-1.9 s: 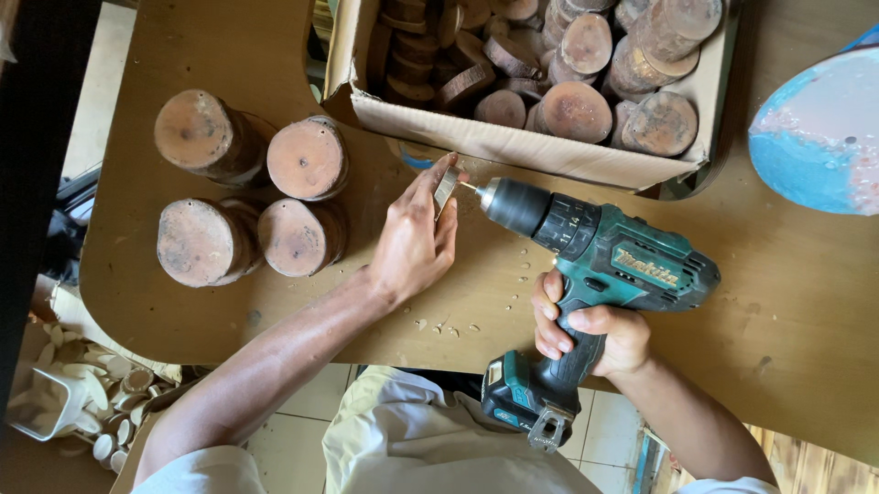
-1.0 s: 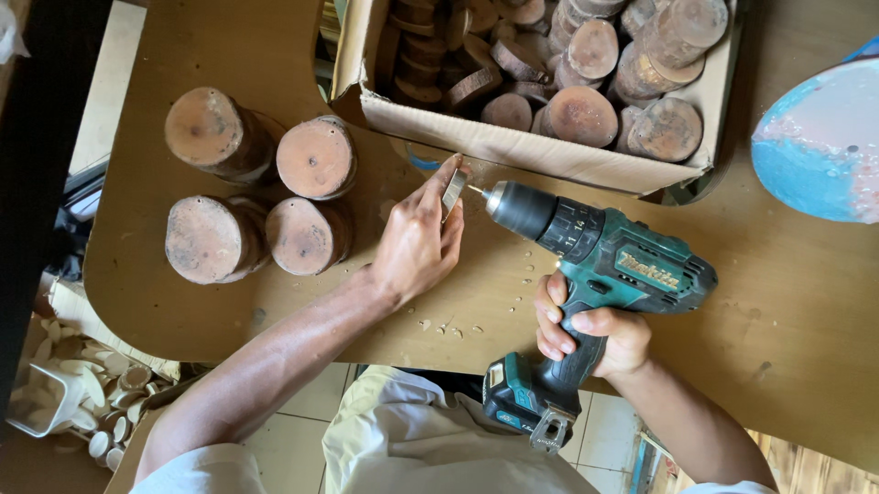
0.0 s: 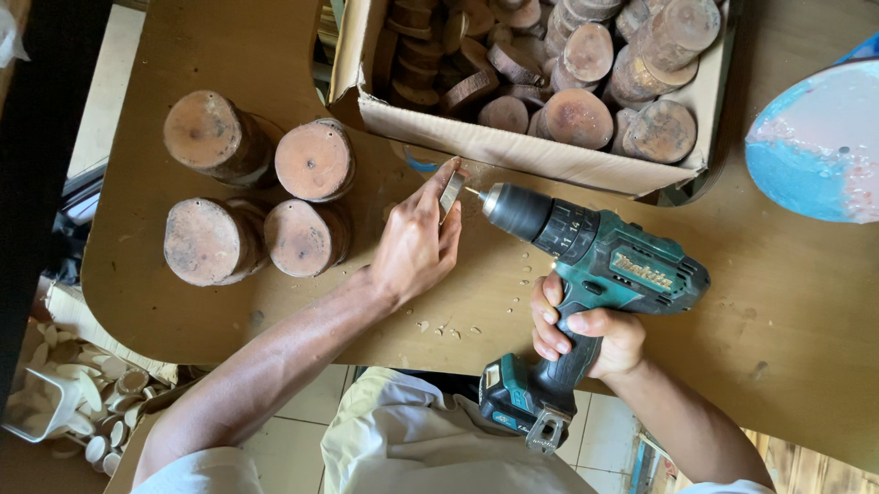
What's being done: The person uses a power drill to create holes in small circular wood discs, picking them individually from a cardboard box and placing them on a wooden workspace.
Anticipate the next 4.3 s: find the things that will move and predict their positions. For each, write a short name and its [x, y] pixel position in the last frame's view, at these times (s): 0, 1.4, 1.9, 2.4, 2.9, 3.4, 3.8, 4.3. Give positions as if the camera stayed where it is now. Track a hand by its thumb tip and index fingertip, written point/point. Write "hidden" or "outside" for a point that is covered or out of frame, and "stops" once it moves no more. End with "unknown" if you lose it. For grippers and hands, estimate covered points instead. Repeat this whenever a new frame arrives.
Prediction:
teal Makita cordless drill: [595, 274] [587, 275] [591, 277] [594, 277] [620, 266] [608, 243] [590, 233] [581, 229]
pale wood disc: [450, 193] [458, 198] [456, 196] [448, 189] [448, 206] [458, 205] [475, 250] [323, 258]
left hand: [455, 205]/[460, 155] [466, 207]/[472, 167] [464, 203]/[469, 162] [457, 197]/[461, 160] [466, 217]/[459, 196] [471, 216]/[472, 202] [490, 281]/[473, 222] [349, 282]/[280, 240]
right hand: [574, 329]/[554, 301] [566, 328]/[544, 298] [568, 333]/[547, 301] [570, 332]/[549, 299] [590, 318]/[568, 274] [587, 297]/[557, 256] [580, 285]/[549, 251] [577, 281]/[543, 247]

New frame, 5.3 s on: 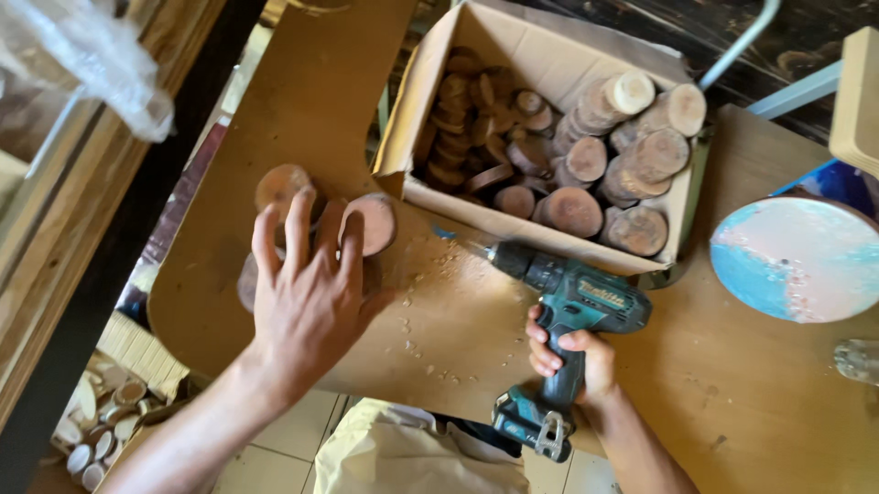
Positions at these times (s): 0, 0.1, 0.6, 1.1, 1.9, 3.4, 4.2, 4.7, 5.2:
teal Makita cordless drill: [571, 303] [572, 302] [570, 304] [570, 304] [568, 302] [582, 318] [608, 349] stops
reddish-brown wood disc: hidden hidden hidden hidden [541, 101] [471, 246] [485, 250] [480, 247] [478, 248]
left hand: [401, 295]/[352, 215] [411, 249]/[390, 172] [439, 159]/[454, 142] [445, 168]/[465, 137] [549, 154]/[543, 107] [454, 236]/[486, 219] [481, 263]/[505, 227] stops
right hand: [565, 343]/[535, 319] [564, 343]/[536, 320] [565, 343]/[531, 320] [565, 341]/[530, 320] [565, 341]/[532, 319] [567, 361]/[543, 324] [582, 392]/[559, 341] stops

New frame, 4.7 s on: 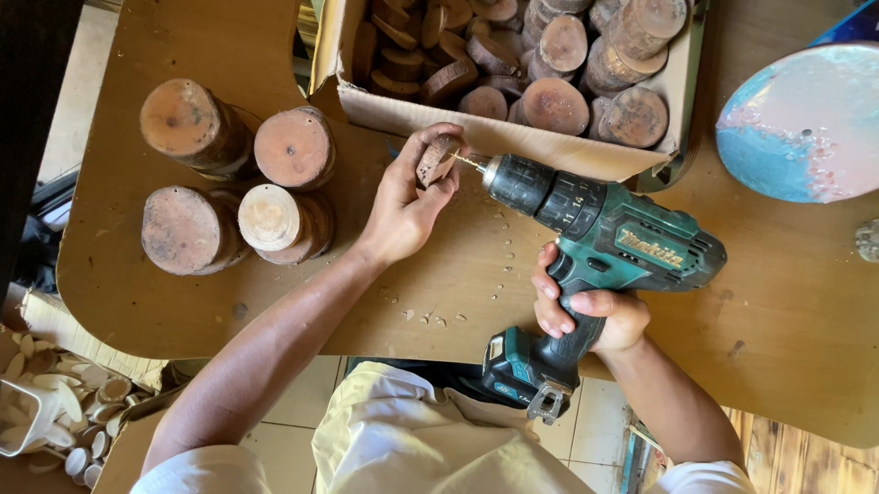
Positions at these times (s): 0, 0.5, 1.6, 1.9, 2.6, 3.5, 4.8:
left hand: [448, 181]/[460, 127] [445, 181]/[459, 129] [430, 184]/[444, 138] [433, 188]/[444, 139] [452, 175]/[454, 131] [450, 176]/[451, 132] [450, 180]/[456, 160]

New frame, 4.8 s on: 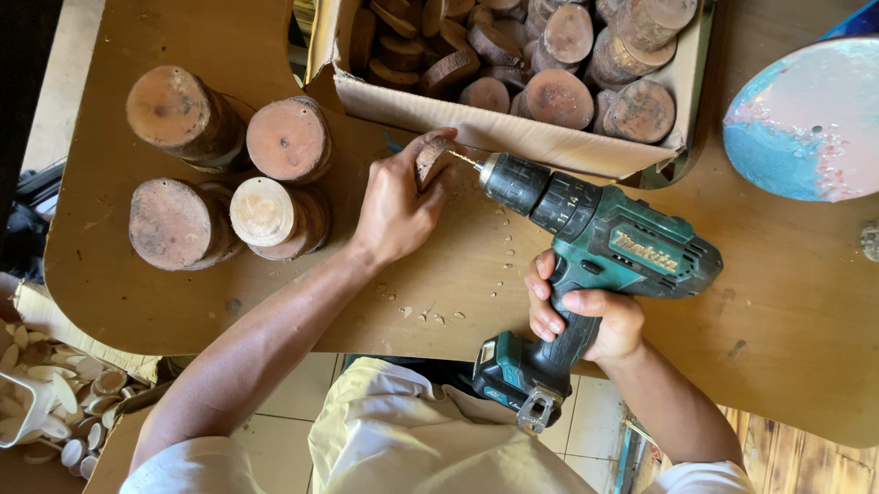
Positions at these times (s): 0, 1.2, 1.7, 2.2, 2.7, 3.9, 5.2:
left hand: [450, 175]/[456, 155] [447, 172]/[450, 127] [446, 170]/[447, 126] [447, 169]/[445, 125] [445, 170]/[441, 132] stops

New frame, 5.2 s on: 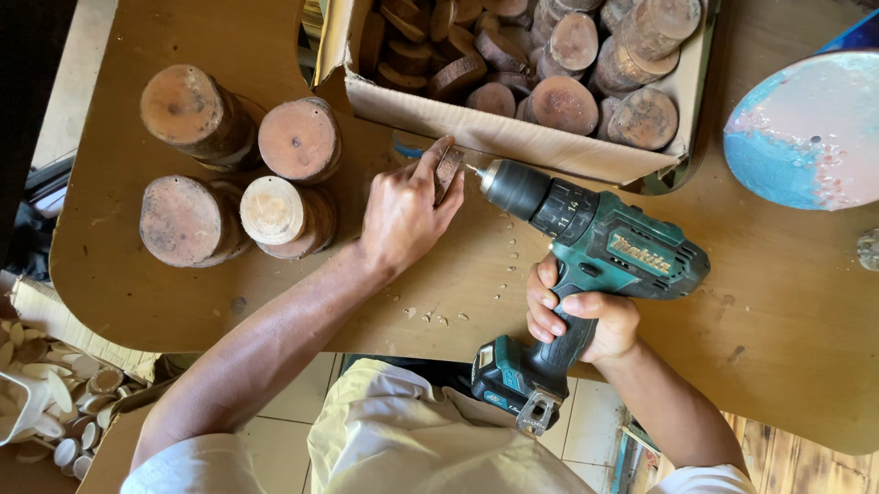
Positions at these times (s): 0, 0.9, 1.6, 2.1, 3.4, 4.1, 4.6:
right hand: [569, 310]/[549, 283] [569, 311]/[550, 284] [569, 298]/[544, 278] [569, 295]/[555, 290] [570, 302]/[546, 285] [568, 301]/[547, 282] [566, 299]/[527, 246]

